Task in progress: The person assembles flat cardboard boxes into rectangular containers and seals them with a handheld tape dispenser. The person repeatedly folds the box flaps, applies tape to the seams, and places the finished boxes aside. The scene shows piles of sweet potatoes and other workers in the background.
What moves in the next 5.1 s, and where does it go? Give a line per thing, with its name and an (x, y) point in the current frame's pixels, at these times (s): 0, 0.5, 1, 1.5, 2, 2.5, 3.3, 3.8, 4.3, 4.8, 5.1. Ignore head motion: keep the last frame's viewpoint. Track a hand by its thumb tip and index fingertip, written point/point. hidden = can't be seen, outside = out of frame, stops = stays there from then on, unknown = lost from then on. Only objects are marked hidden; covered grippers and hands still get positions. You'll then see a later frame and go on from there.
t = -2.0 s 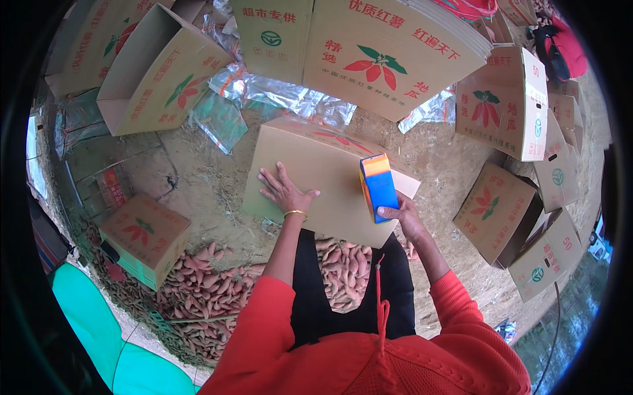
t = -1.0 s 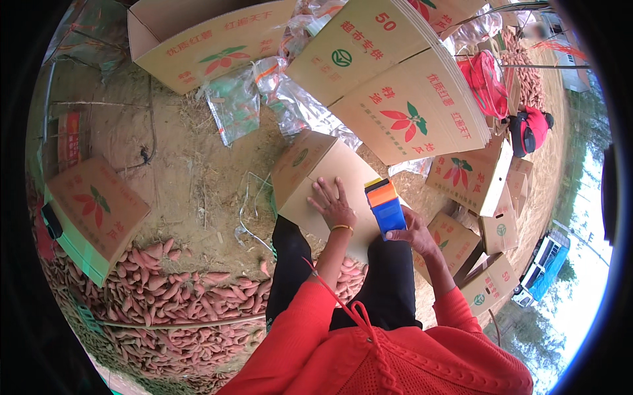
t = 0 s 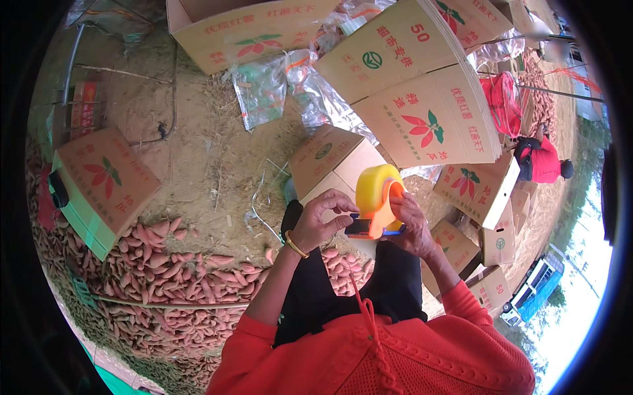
blue and orange tape dispenser: (377, 204) (374, 206) (368, 224) (353, 220) (371, 227) (363, 214) (370, 216) (367, 215) (368, 217) (365, 217) (369, 214)
assembled printed cardboard box: (341, 176) (341, 176) (341, 176) (341, 176) (341, 176) (341, 176) (341, 176) (341, 176) (349, 174) (356, 161) (374, 161)
left hand: (353, 219)/(354, 211) (351, 211)/(345, 212) (343, 209)/(338, 209) (326, 194)/(321, 195) (312, 168)/(303, 165) (312, 149)/(309, 149) (301, 139)/(296, 140) (306, 146)/(302, 146) (314, 157)/(309, 151) (340, 163)/(327, 154) (346, 168)/(332, 152)
right hand: (385, 238)/(388, 208) (383, 245)/(386, 214) (379, 257)/(383, 228) (359, 244)/(366, 227) (376, 244)/(384, 236) (369, 229)/(383, 226) (376, 230)/(389, 231) stops

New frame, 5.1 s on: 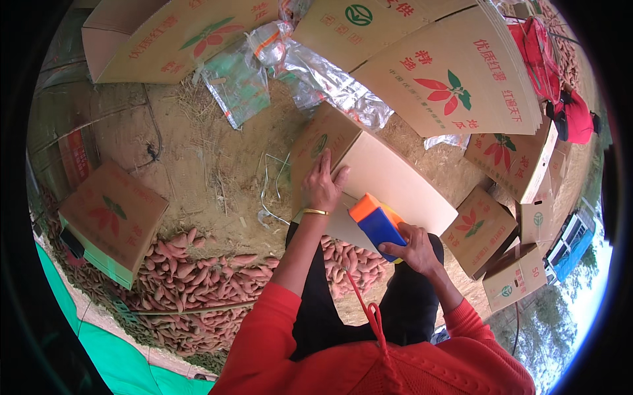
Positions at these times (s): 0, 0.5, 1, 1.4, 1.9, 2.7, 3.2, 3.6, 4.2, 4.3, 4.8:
blue and orange tape dispenser: (379, 225) (420, 253) (422, 245) (423, 255) (425, 255) (424, 256) (435, 249) (435, 254) (421, 231) (419, 228) (405, 213)
assembled printed cardboard box: (368, 180) (395, 197) (413, 206) (415, 207) (413, 209) (423, 209) (415, 204) (426, 207) (446, 214) stops
left hand: (346, 168)/(326, 148) (330, 165)/(313, 151) (333, 162)/(316, 142) (372, 182)/(359, 159) (371, 183)/(356, 159) (385, 191)/(373, 173) (376, 188)/(366, 170) unknown
right hand: (383, 248)/(404, 244) (423, 269)/(435, 265) (421, 255)/(431, 257) (426, 267)/(433, 264) (427, 269)/(433, 265) (426, 273)/(431, 264) (438, 264)/(444, 258) (439, 271)/(440, 263) (423, 243)/(424, 235) (422, 240)/(422, 231) (406, 221)/(406, 216)

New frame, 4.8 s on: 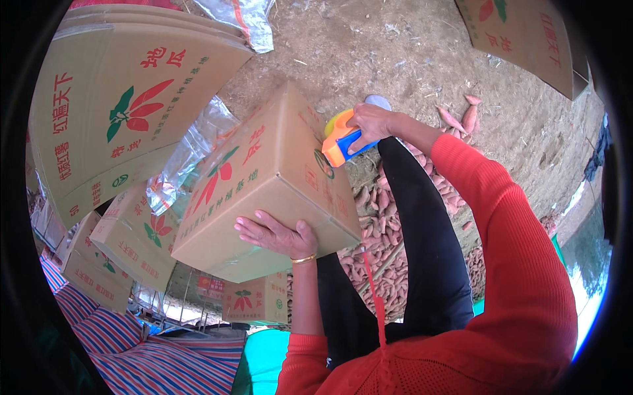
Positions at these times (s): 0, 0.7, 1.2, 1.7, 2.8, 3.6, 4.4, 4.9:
blue and orange tape dispenser: (345, 139) (357, 161) (352, 140) (350, 123) (306, 264) (359, 296) (377, 243) (370, 240)
assembled printed cardboard box: (257, 204) (258, 206) (240, 224) (256, 207) (264, 197) (264, 197) (260, 190) (241, 249)
right hand: (352, 151)/(360, 131) (334, 167)/(358, 159) (333, 149)/(358, 138) (333, 138)/(364, 129) (327, 299)/(343, 268) (361, 331)/(378, 296) (376, 269)/(389, 238) (370, 266)/(393, 243)

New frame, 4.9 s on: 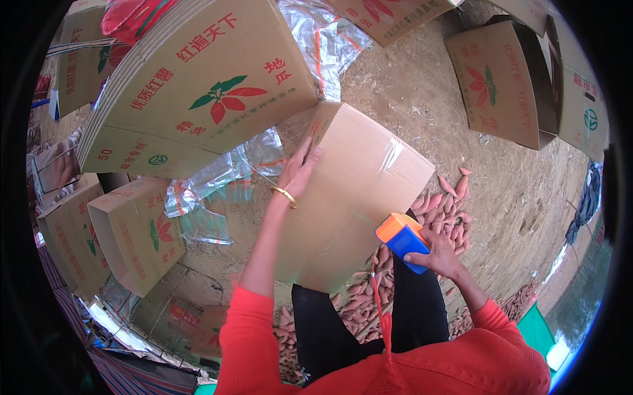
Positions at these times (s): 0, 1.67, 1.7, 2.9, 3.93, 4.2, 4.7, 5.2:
blue and orange tape dispenser: (405, 240) (376, 219) (376, 219) (385, 210) (394, 212) (394, 216) (390, 262) (353, 299)
assembled printed cardboard box: (348, 197) (337, 179) (337, 179) (325, 195) (326, 202) (329, 203) (337, 200) (337, 200)
left hand: (315, 144)/(307, 140) (277, 156)/(264, 170) (277, 156)/(263, 170) (276, 141)/(285, 148) (279, 169)/(272, 166) (283, 171)/(274, 165) (381, 241)/(382, 233) (271, 228)/(272, 227)
right hand: (407, 258)/(420, 244) (368, 207)/(368, 210) (368, 207)/(368, 210) (371, 207)/(385, 214) (382, 210)/(397, 220) (386, 217)/(401, 224) (384, 285)/(402, 263) (352, 316)/(368, 293)

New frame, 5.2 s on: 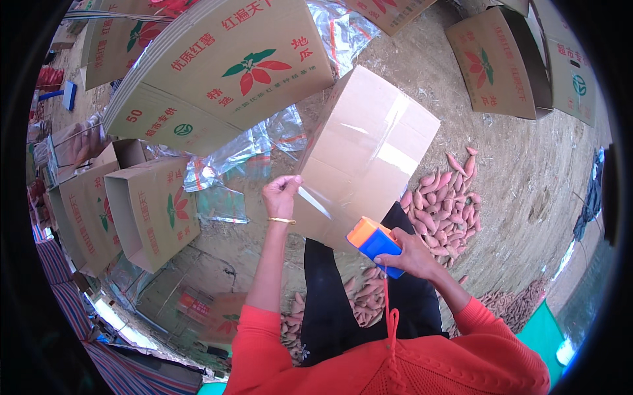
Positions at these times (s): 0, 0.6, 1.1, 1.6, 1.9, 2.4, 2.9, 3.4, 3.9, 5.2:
blue and orange tape dispenser: (377, 245) (389, 245) (387, 239) (387, 237) (385, 235) (388, 215) (369, 200) (370, 213) (363, 201) hidden
assembled printed cardboard box: (364, 158) (364, 158) (352, 161) (356, 157) (368, 159) (347, 153) (335, 150) (338, 155) (329, 153) outside
left hand: (297, 177)/(297, 178) (288, 153)/(287, 155) (299, 161)/(293, 157) (320, 164)/(313, 155) (316, 169)/(302, 162) (282, 169)/(273, 178) (273, 163)/(269, 165) (287, 163)/(281, 172) (278, 159)/(275, 160) unknown
right hand: (378, 260)/(391, 241) (388, 258)/(404, 244) (385, 252)/(401, 238) (386, 249)/(401, 234) (388, 247)/(401, 233) (391, 228)/(394, 217) (366, 206)/(372, 202) (362, 204)/(367, 207) (354, 194)/(367, 205) (458, 81)/(445, 90)

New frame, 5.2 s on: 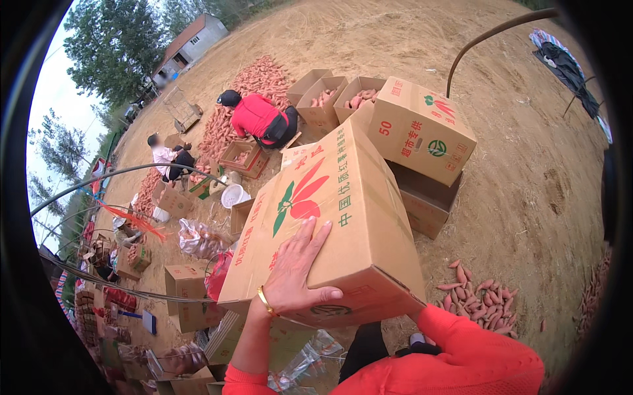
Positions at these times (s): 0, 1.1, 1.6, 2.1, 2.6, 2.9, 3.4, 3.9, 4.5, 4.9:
blue and orange tape dispenser: hidden (436, 232) (407, 223) (359, 252) (338, 285) (332, 282) (338, 283) (329, 295) (277, 353) (266, 368)
assembled printed cardboard box: (321, 227) (282, 185) (289, 193) stops
flat printed cardboard box: (272, 346) (272, 346) (272, 346) (266, 333) (273, 333) (274, 332) (280, 347) (305, 360) (319, 372) (319, 372)
left hand: (343, 295)/(326, 224) (325, 171)/(309, 163) (311, 262)/(297, 250) (268, 319)/(252, 313) (266, 324)/(252, 313) (261, 327)/(253, 312) (269, 343)/(264, 336) (297, 368)/(294, 365) (278, 382)/(281, 381) (259, 374)/(263, 371)
right hand: (373, 272)/(376, 278) (431, 230)/(438, 234) (401, 222)/(411, 220) (353, 253)/(364, 248) (333, 287)/(342, 282) (327, 284)/(337, 278) (334, 285)/(344, 278) (324, 298)/(333, 289) (277, 358)/(280, 346) (266, 373)/(270, 362)

